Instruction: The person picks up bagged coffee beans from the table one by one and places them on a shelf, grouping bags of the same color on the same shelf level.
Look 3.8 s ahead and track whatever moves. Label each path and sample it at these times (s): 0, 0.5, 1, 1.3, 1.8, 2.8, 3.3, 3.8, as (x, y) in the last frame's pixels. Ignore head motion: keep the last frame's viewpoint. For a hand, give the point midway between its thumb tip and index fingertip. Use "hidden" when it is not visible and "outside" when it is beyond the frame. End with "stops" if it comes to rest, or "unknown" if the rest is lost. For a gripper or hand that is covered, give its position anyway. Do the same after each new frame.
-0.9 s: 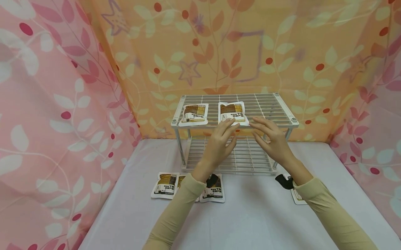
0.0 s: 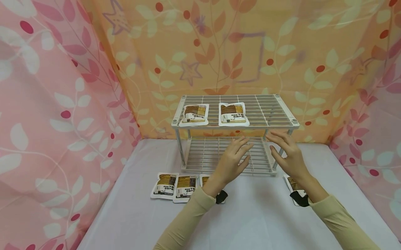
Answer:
left hand: (251, 151) (258, 159) (265, 166) (268, 170) (275, 178) (285, 190) (290, 193) (293, 196)
right hand: (269, 143) (275, 152) (283, 159) (288, 161) (294, 167) (304, 179) (307, 185) (309, 187)

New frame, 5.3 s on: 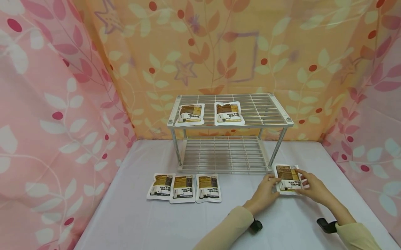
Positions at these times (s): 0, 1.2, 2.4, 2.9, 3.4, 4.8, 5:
white and brown coffee bag: (288, 179) (280, 163) (279, 146) (277, 138) (275, 130) (271, 114) (271, 113)
left hand: (280, 187) (271, 172) (270, 157) (269, 151) (269, 144) (267, 124) (267, 122)
right hand: (297, 182) (290, 168) (289, 157) (288, 151) (284, 142) (282, 125) (282, 122)

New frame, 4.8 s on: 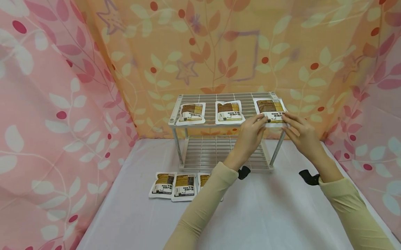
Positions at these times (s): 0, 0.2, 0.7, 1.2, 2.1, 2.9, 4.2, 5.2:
left hand: (268, 123) (267, 120) (268, 119) (267, 118) (266, 119) (263, 126) (236, 151) (217, 161)
right hand: (283, 123) (283, 121) (283, 119) (282, 119) (281, 117) (274, 123) (247, 149) (228, 169)

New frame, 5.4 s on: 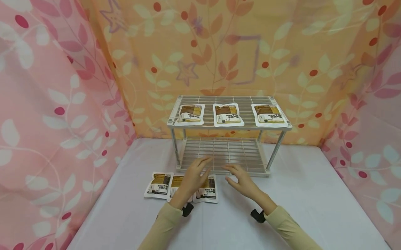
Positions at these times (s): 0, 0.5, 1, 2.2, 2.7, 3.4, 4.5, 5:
white and mustard-yellow coffee bag: (206, 188) (206, 188) (206, 188) (206, 188) (206, 187) (213, 181) (226, 175) (232, 172)
left hand: (211, 165) (204, 174) (199, 180) (198, 189) (199, 190) (206, 187) (218, 181) (224, 177)
right hand: (223, 173) (221, 178) (218, 183) (214, 191) (214, 192) (220, 188) (232, 183) (239, 179)

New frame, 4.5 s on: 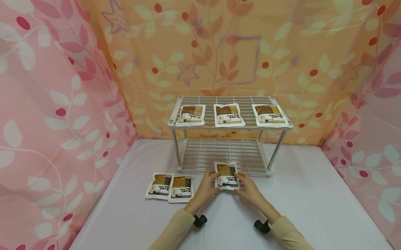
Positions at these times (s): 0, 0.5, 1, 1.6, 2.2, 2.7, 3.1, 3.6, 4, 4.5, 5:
white and mustard-yellow coffee bag: (227, 176) (233, 172) (238, 169) (245, 166) (250, 164) (252, 162) stops
left hand: (220, 181) (225, 178) (231, 175) (239, 171) (244, 170) (246, 168) (247, 169) (247, 168) (248, 167) (248, 167) (244, 168)
right hand: (234, 183) (240, 180) (245, 177) (252, 173) (257, 172) (258, 170) (259, 170) (259, 168) (259, 168) (257, 168) (250, 167)

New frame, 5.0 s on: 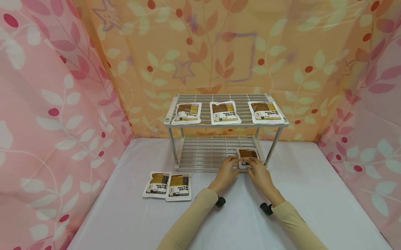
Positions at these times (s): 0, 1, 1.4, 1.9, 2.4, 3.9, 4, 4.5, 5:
left hand: (241, 166) (226, 169) (217, 170) (207, 174) (196, 178) (178, 188) (178, 188) (180, 191) (181, 190)
right hand: (247, 165) (232, 171) (226, 173) (216, 174) (207, 177) (189, 188) stops

